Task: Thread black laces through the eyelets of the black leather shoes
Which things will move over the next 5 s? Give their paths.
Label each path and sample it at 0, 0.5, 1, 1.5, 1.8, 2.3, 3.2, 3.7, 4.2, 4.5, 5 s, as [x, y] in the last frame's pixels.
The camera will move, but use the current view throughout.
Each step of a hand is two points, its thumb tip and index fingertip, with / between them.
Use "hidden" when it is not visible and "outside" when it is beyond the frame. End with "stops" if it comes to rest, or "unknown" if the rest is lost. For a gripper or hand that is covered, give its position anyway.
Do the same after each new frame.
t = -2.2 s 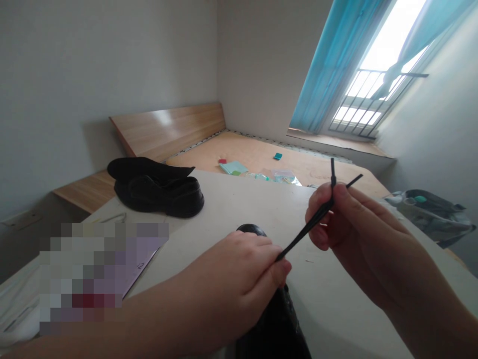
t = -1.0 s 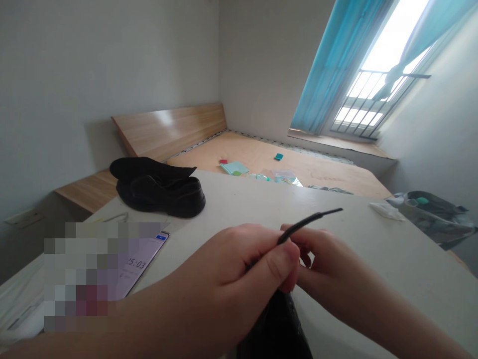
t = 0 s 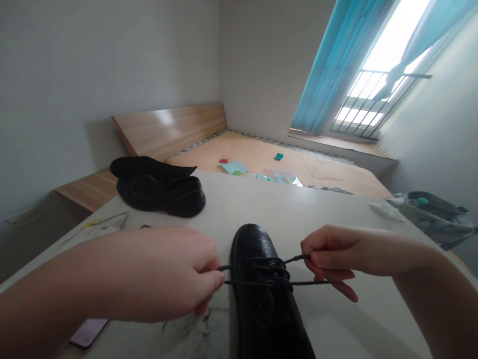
black shoelace: [270, 279] [273, 279] [273, 285] [295, 278] [289, 274] [286, 275] [285, 278] [280, 285] [281, 279] [281, 278] [285, 273]
left hand: [217, 273]/[192, 307] [263, 290]/[251, 277] [255, 302]/[242, 334] [296, 278]/[284, 296] [278, 266]/[277, 279] [289, 274]/[277, 286] [282, 272]/[283, 276] [293, 298]/[292, 298] [291, 285]/[289, 305] [287, 279]/[288, 285] [272, 289]/[293, 297]
right hand: [303, 253]/[319, 277] [283, 292]/[292, 293] [291, 298]/[311, 306] [291, 276]/[282, 283] [290, 285]/[282, 282] [287, 284]/[285, 286] [286, 290]/[287, 301] [287, 290]/[283, 297] [299, 297]/[293, 295] [295, 306]/[281, 299] [281, 281]/[278, 288]

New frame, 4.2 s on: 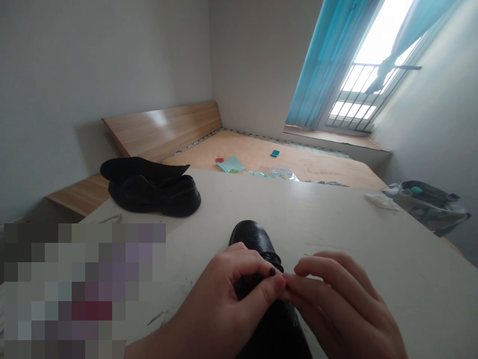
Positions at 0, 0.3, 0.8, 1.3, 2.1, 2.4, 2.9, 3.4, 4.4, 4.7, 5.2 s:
black shoelace: [275, 271] [274, 271] [279, 266] [276, 272] [277, 273] [278, 277] [272, 279] [270, 279] [279, 279] [284, 288] [274, 268]
left hand: [284, 276]/[283, 296] [280, 271]/[283, 277] [266, 282]/[286, 289] [279, 298]/[284, 303] [275, 294]/[286, 307] [277, 298]/[280, 306] [270, 282]/[266, 292] [259, 275]/[255, 284] [271, 297]/[255, 292] [263, 300]/[261, 303] [242, 261]/[241, 271]
right hand: [293, 288]/[287, 287] [289, 297]/[275, 291] [276, 274]/[272, 281] [270, 292]/[263, 286] [267, 283]/[276, 293] [276, 286]/[277, 286] [277, 274]/[280, 289] [283, 267]/[286, 279] [289, 271]/[288, 293] [286, 269]/[299, 294] [313, 238]/[315, 248]

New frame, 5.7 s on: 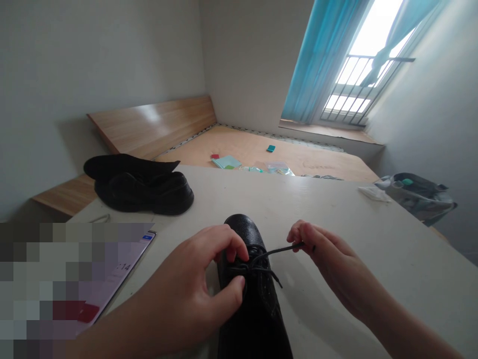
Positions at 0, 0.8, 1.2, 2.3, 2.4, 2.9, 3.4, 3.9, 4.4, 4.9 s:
black shoelace: [260, 261] [258, 265] [265, 266] [248, 268] [251, 267] [254, 269] [250, 268] [258, 267] [256, 259] [254, 268]
left hand: [234, 275]/[241, 266] [245, 264]/[242, 271] [248, 276]/[251, 277] [202, 215]/[197, 185] [220, 242]/[227, 226] [235, 266]/[227, 282] [221, 261]/[202, 287] [254, 260]/[265, 271] [253, 257]/[259, 258] [253, 275]/[247, 283]
right hand: [300, 224]/[297, 247] [270, 271]/[263, 269] [304, 249]/[304, 256] [267, 263]/[276, 287] [267, 263]/[274, 285] [271, 261]/[277, 282] [290, 281]/[288, 296] [274, 267]/[272, 288] [294, 257]/[274, 249] [235, 290]/[246, 301]

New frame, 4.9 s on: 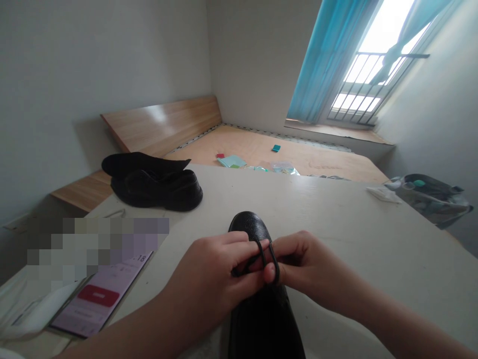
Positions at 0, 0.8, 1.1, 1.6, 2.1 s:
black shoelace: [267, 259] [261, 256] [258, 256] [261, 259] [266, 260]
left hand: [265, 266]/[259, 274] [257, 257]/[244, 272] [245, 248]/[227, 262] [231, 259]/[213, 265] [244, 253]/[232, 259]
right hand: [253, 276]/[260, 289] [268, 256]/[273, 269] [278, 260]/[283, 274] [295, 272]/[300, 292] [291, 252]/[279, 245]

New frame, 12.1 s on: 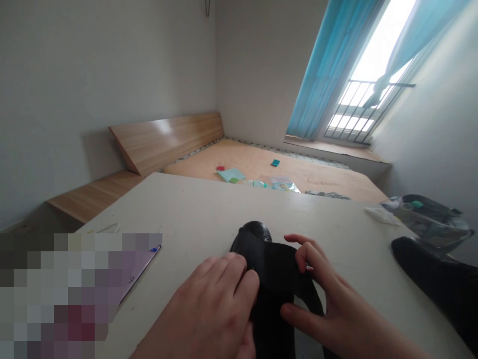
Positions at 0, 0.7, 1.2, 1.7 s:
black leather shoe: [258, 289] [271, 324] [273, 321] [268, 344]
black insole: [282, 279] [301, 273] [314, 276] outside
left hand: [244, 310]/[253, 290] [257, 278]/[270, 281] [241, 282]/[272, 282] [232, 291]/[265, 277]
right hand: [284, 303]/[294, 278] [290, 291]/[279, 256] [323, 324]/[335, 326] outside

